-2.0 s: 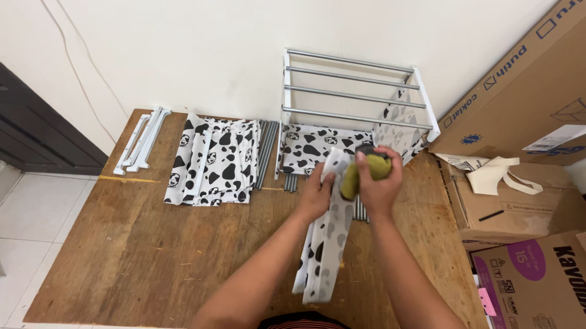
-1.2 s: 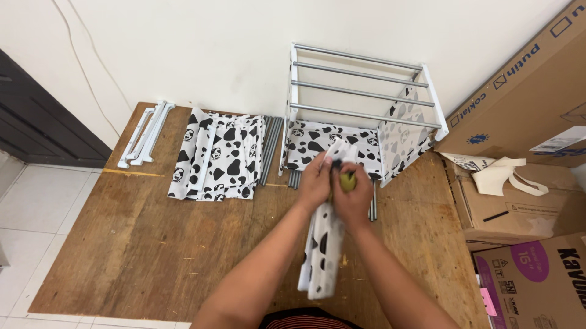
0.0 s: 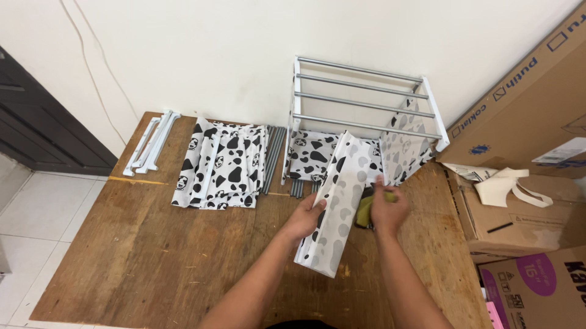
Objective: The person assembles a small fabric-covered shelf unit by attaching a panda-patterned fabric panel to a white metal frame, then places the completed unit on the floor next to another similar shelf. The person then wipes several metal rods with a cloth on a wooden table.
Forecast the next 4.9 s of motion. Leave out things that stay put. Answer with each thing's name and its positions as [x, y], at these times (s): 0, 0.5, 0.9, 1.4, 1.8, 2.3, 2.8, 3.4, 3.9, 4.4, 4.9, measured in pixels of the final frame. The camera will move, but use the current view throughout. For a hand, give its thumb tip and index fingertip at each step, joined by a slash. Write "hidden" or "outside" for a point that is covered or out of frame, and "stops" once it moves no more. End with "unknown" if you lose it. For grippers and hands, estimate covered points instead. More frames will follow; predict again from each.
panda-patterned fabric panel: [335, 205] [329, 197] [338, 217] [324, 178] [317, 180] [316, 183] [359, 196] [356, 201] [330, 219] [326, 224] [316, 230]
black tool wrapped in olive cloth: [371, 205] [337, 187] [345, 185] [330, 203] [324, 225] [348, 252] [349, 233] [343, 230] [366, 180] [336, 179] [326, 206]
left hand: [325, 201]/[329, 195] [321, 180]/[331, 180] [327, 195]/[339, 195] [310, 189]/[320, 187] [299, 183]/[308, 178] [299, 185]/[308, 181] [338, 221]/[351, 201] [319, 184]/[320, 175] [320, 170]/[317, 162] [315, 163]/[320, 170] [310, 161]/[315, 170]
right hand: [375, 178]/[376, 190] [328, 181]/[339, 177] [340, 179]/[350, 173] [325, 197]/[332, 191] [314, 223]/[321, 218] [335, 240]/[340, 235] [358, 197]/[361, 197] [376, 207]/[355, 207] [377, 161]/[376, 165] [325, 173]/[334, 173] [326, 191]/[329, 193]

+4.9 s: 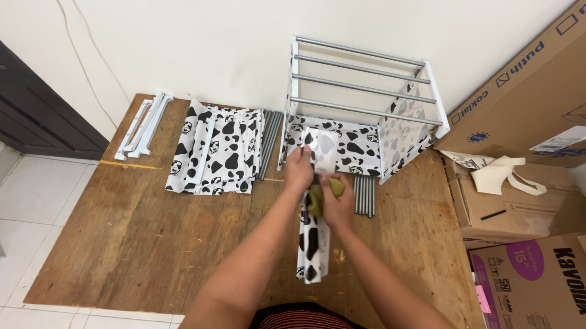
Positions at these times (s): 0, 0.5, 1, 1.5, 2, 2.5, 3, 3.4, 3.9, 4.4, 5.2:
panda-patterned fabric panel: [312, 218] [315, 209] [327, 193] [326, 195] [321, 201] [310, 174] [311, 177] [321, 194] [327, 182] [340, 169] [328, 178]
black tool wrapped in olive cloth: [322, 194] [353, 206] [360, 192] [352, 165] [330, 173] [313, 218] [326, 235] [344, 234] [348, 218] [340, 192] [329, 222]
left hand: [307, 147]/[313, 157] [314, 149]/[317, 152] [323, 176]/[327, 180] [320, 179]/[324, 173] [312, 172]/[323, 175] [295, 172]/[305, 169] [294, 172]/[304, 170] [306, 175]/[315, 174] [313, 181]/[320, 179] [325, 177]/[328, 171] [311, 184]/[317, 180]
right hand: [324, 179]/[327, 181] [354, 178]/[342, 183] [352, 167]/[352, 172] [345, 153]/[356, 154] [328, 161]/[333, 164] [305, 212]/[312, 208] [320, 231]/[324, 223] [339, 205]/[340, 202] [342, 197]/[342, 200] [330, 186]/[335, 182] [322, 221]/[323, 217]

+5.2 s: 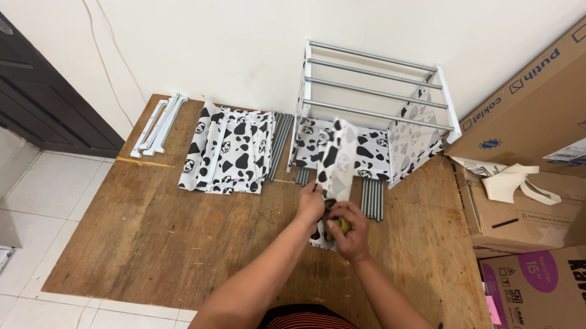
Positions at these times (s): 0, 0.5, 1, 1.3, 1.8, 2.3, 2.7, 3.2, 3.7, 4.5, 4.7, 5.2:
panda-patterned fabric panel: [336, 179] [332, 192] [342, 202] [344, 199] [327, 171] [279, 94] [284, 118] [264, 146] [267, 139] [260, 133] [264, 134] [269, 107]
black tool wrapped in olive cloth: [337, 223] [346, 274] [341, 254] [341, 254] [341, 254] [341, 254] [341, 254] [341, 254] [341, 254] [341, 254] hidden hidden
left hand: [319, 185]/[325, 182] [309, 185]/[320, 187] [318, 199]/[323, 215] [318, 194]/[321, 211] [301, 172]/[297, 192] [285, 102]/[280, 91] [291, 117]/[289, 110] [280, 119]/[280, 115] [283, 117]/[281, 113] [273, 100]/[273, 108] [282, 117]/[281, 124] [270, 83]/[268, 86]
right hand: [330, 222]/[331, 218] [331, 245]/[347, 228] [330, 228]/[334, 218] [322, 225]/[332, 210] [338, 189]/[338, 188] [277, 129]/[276, 126] [278, 136]/[277, 133] [305, 108]/[310, 101] [306, 111]/[307, 107] [298, 109]/[310, 99] stops

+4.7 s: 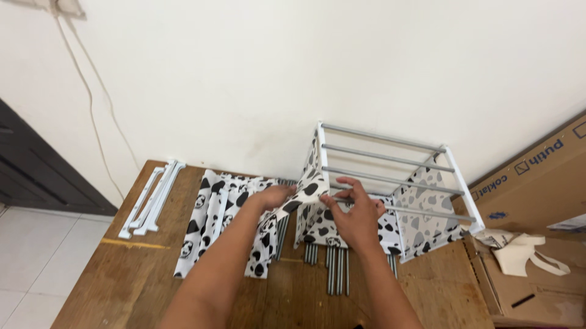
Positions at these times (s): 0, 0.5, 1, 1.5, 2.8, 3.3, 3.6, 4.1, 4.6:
panda-patterned fabric panel: [278, 210] [286, 184] [266, 169] [269, 170] [269, 171] [278, 171] [284, 174] stops
left hand: [294, 186]/[291, 190] [284, 156]/[281, 157] [302, 124]/[296, 119] [297, 131]/[302, 125] [309, 128]/[305, 128] [312, 127]/[309, 124] [317, 127]/[315, 125] [322, 124]/[322, 121] [322, 123]/[321, 121]
right hand: [322, 198]/[338, 180] [324, 197]/[335, 184] [330, 195]/[341, 185] [334, 183]/[348, 173] [333, 129]/[332, 126] [333, 126]/[334, 116] [332, 126]/[336, 122] stops

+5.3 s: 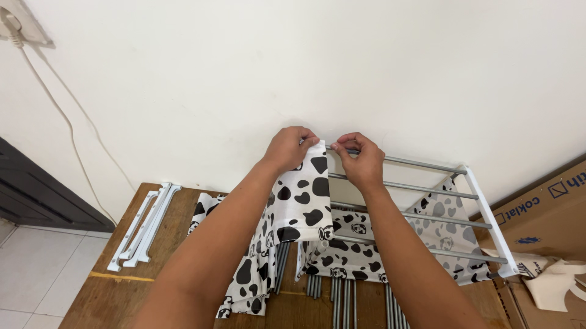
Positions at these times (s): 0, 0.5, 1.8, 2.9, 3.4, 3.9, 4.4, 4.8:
panda-patterned fabric panel: [283, 201] [284, 202] [276, 202] [275, 206] [273, 207] [282, 214] [274, 202] [277, 207]
white shelf frame with metal rods and panda fabric: [401, 218] [401, 218] [401, 218] [388, 226] [385, 231] [380, 237] stops
left hand: [316, 140]/[315, 142] [319, 143]/[318, 145] [241, 218]/[241, 222] [291, 236]/[290, 241] [311, 232]/[310, 237] [364, 222]/[345, 221] [346, 195]/[349, 200] [357, 199]/[358, 198]
right hand: [333, 145]/[340, 143] [334, 146]/[340, 143] [335, 156]/[357, 166] [468, 202]/[490, 208] [503, 239]/[498, 237] [504, 244]/[498, 241] stops

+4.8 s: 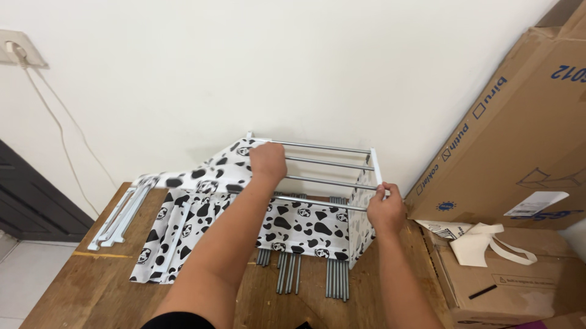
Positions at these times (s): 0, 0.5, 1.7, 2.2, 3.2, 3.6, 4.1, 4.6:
panda-patterned fabric panel: [212, 170] [203, 171] [223, 161] [224, 164] [219, 163] [248, 165] [291, 170] [302, 172]
left hand: [276, 162]/[277, 162] [266, 144]/[268, 146] [249, 180]/[247, 195] [269, 188]/[268, 194] [288, 163]/[290, 166] [318, 166]/[320, 169] [362, 176]/[360, 176] [378, 177]/[369, 180]
right hand: [380, 187]/[383, 187] [380, 186]/[382, 188] [376, 185]/[379, 185] [377, 185]/[379, 185] [378, 185]/[380, 184] [376, 183]/[379, 183] [380, 182]/[375, 190] [395, 180]/[376, 182]

